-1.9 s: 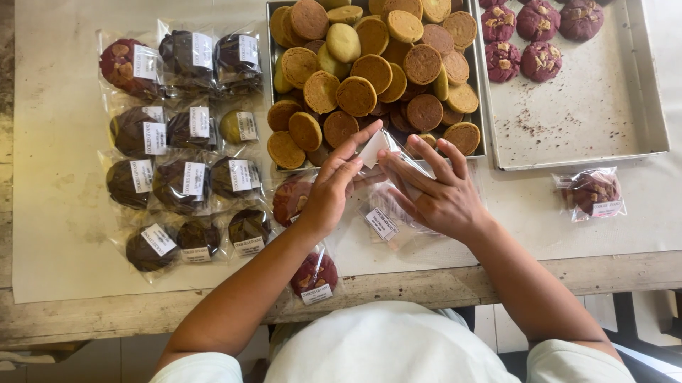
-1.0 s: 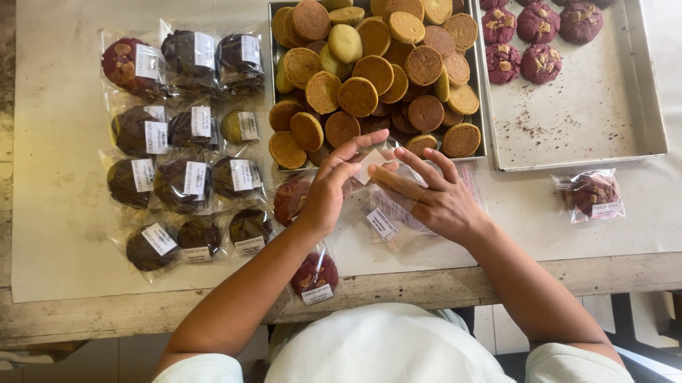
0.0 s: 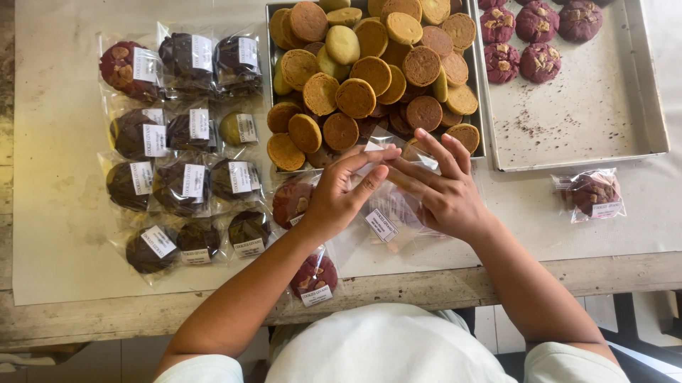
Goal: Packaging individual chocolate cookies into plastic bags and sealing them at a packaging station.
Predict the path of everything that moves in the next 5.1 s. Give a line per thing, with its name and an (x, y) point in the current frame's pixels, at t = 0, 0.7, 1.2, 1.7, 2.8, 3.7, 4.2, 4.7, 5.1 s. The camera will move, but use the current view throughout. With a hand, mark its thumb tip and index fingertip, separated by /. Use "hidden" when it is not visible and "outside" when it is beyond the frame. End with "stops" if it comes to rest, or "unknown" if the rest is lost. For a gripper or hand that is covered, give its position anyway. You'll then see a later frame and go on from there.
red cookie with nut pieces: (501, 63) (501, 63) (503, 61) (514, 74) (555, 77) (526, 118) (462, 196) (448, 162) (439, 160)
clear plastic bag with label: (399, 155) (381, 154) (398, 173) stops
left hand: (385, 170)/(401, 153) (361, 153)/(372, 147) (378, 165)/(391, 163) stops
right hand: (401, 185)/(380, 169) (529, 109)/(516, 116) (491, 83)/(513, 27) (504, 89)/(521, 54) (542, 92)/(563, 80) (539, 133)/(535, 140) (475, 219)/(477, 221) (446, 190)/(466, 164) (443, 185)/(457, 166)

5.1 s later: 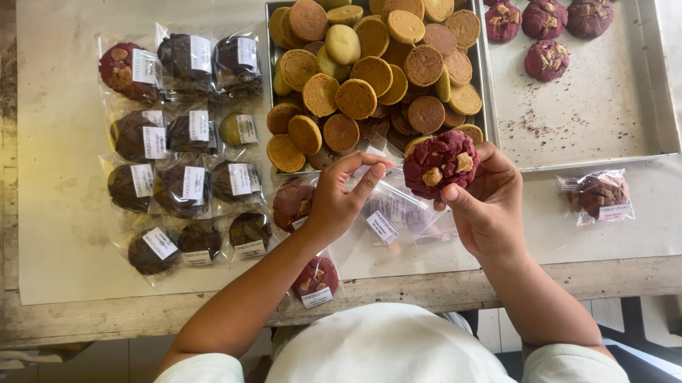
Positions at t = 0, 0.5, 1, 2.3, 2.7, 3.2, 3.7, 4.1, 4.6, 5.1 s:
red cookie with nut pieces: (440, 165) (441, 167) (454, 154) (433, 164) (429, 164) (418, 166) (408, 169) stops
clear plastic bag with label: (401, 178) (401, 178) (401, 174) (396, 159) (394, 157) (395, 159) stops
left hand: (382, 167)/(393, 165) (383, 166)/(394, 165) (380, 164)/(391, 160) (371, 156)/(384, 147) (368, 156)/(380, 142) (373, 156)/(385, 143) (371, 157)/(381, 144) (374, 156)/(382, 140) (373, 162)/(381, 129) (370, 163)/(376, 125)
right hand: (445, 190)/(460, 170) (442, 190)/(458, 165) (456, 177)/(457, 140) (456, 161)/(439, 172) (449, 164)/(432, 177) (444, 167)/(426, 174) (421, 172)/(421, 149) (427, 168)/(432, 141) (426, 168)/(433, 141) (428, 162)/(434, 141)

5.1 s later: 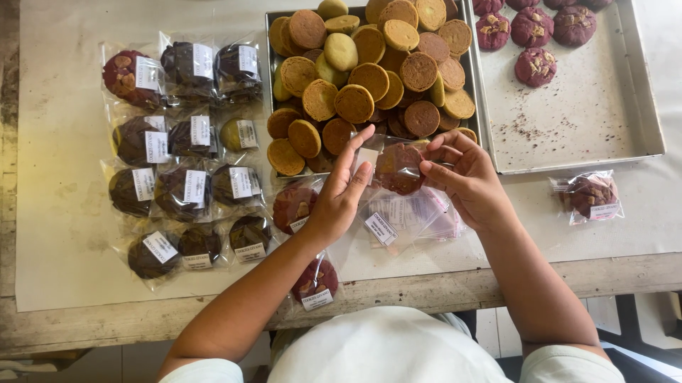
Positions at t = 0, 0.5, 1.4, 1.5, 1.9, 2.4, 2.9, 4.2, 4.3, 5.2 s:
red cookie with nut pieces: (401, 168) (402, 168) (389, 171) (386, 170) (386, 169) (383, 174) (381, 177) (391, 191) (392, 189) (396, 180)
clear plastic bag with label: (392, 166) (394, 166) (392, 170) (390, 169) (390, 168) (390, 173) (386, 179) (395, 186) (396, 183) (397, 172)
left hand: (368, 164)/(373, 128) (369, 169)/(377, 132) (376, 187)/(384, 137) (373, 183)/(379, 135) (383, 197)/(385, 137) (388, 200)/(393, 131) (392, 186)/(404, 140) (400, 208)/(401, 217) (400, 200)/(401, 208) (376, 174)/(374, 188)
right hand: (424, 164)/(429, 144) (425, 161)/(430, 140) (417, 171)/(420, 142) (414, 178)/(422, 147) (400, 188)/(416, 151) (394, 198)/(416, 152) (498, 176)/(494, 147) (407, 174)/(399, 175) (410, 168)/(405, 175) (420, 151)/(404, 161)

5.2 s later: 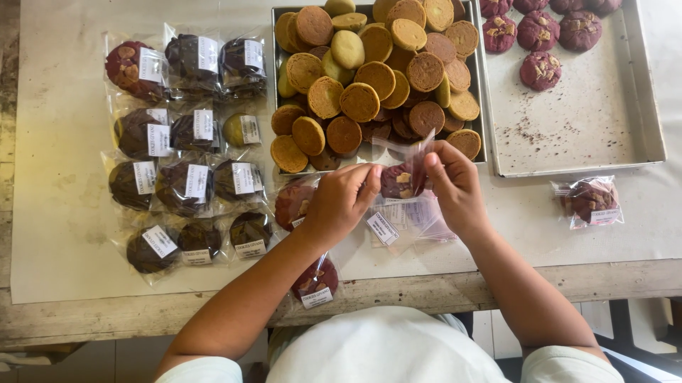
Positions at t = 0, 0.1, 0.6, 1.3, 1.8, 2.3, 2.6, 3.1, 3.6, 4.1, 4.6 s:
clear plastic bag with label: (402, 172) (401, 172) (407, 174) (404, 173) (404, 175) (403, 175) (404, 176) (406, 174) (403, 179) (406, 189) (408, 193)
left hand: (381, 174)/(378, 188) (378, 170)/(371, 188) (386, 173)/(389, 178) (379, 170)/(380, 177) (378, 167)/(380, 183) (372, 166)/(361, 126) (375, 168)/(384, 139) (379, 174)/(390, 148) (376, 178)/(387, 157) (377, 181)/(387, 176) (380, 180)/(379, 188)
right hand: (426, 152)/(410, 161) (413, 162)/(409, 157) (434, 148)/(417, 148) (413, 180)/(417, 157) (411, 191)/(417, 160) (408, 193)/(412, 161) (410, 192)/(413, 159) (414, 187)/(418, 156) (422, 175)/(422, 158) (424, 172)/(423, 166) (425, 165)/(424, 173)

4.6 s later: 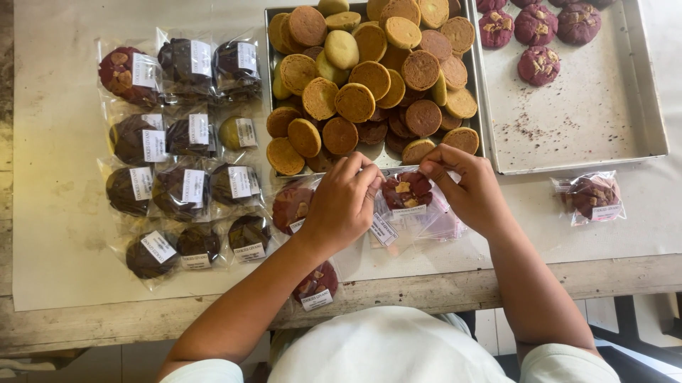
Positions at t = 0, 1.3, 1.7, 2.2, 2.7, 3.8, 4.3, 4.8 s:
red cookie with nut pieces: (406, 190) (469, 171) (606, 197) (605, 194) (576, 175) (585, 136) (595, 142) (612, 193)
clear plastic bag with label: (406, 193) (469, 173) (608, 198) (605, 195) (579, 175) (582, 138) (594, 145) (612, 195)
left hand: (377, 180)/(376, 188) (409, 214)/(402, 195) (401, 208)/(398, 199) (397, 205)/(396, 197) (389, 205)/(368, 188) stops
right hand: (422, 164)/(421, 173) (482, 180)/(482, 171) (629, 191)/(632, 206) (634, 183)/(623, 202) (603, 143)/(649, 139) (575, 154)/(594, 144) (593, 164)/(609, 147) (629, 209)/(636, 184)

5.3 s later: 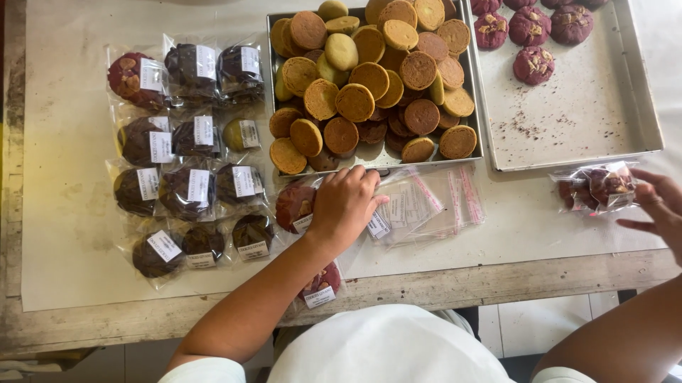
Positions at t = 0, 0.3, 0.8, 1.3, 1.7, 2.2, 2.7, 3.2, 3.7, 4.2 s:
red cookie with nut pieces: (612, 184) (610, 184) (602, 180) (598, 180) stops
clear plastic bag with label: (612, 186) (610, 186) (602, 182) (598, 183) (598, 177) stops
clear plastic bag with label: (404, 207) (404, 207) (404, 207) (404, 207) (401, 205) (395, 195) (404, 195) stops
left hand: (385, 203)/(369, 189) (385, 203)/(370, 189) (386, 203)/(369, 190) (384, 204)/(369, 190) (377, 191)/(372, 186) (378, 182)/(380, 178) (397, 193)/(392, 194) (391, 188)/(385, 196) (389, 186)/(387, 188) (394, 184)/(397, 181)
right hand: (638, 190)/(630, 174) (618, 188)/(633, 178) (603, 187)/(626, 174) (601, 197)/(624, 174) (562, 146)/(598, 120) (399, 201)/(403, 155) (403, 179)/(400, 179) (411, 176)/(415, 178) (417, 172)/(419, 176) (416, 174)/(409, 176)

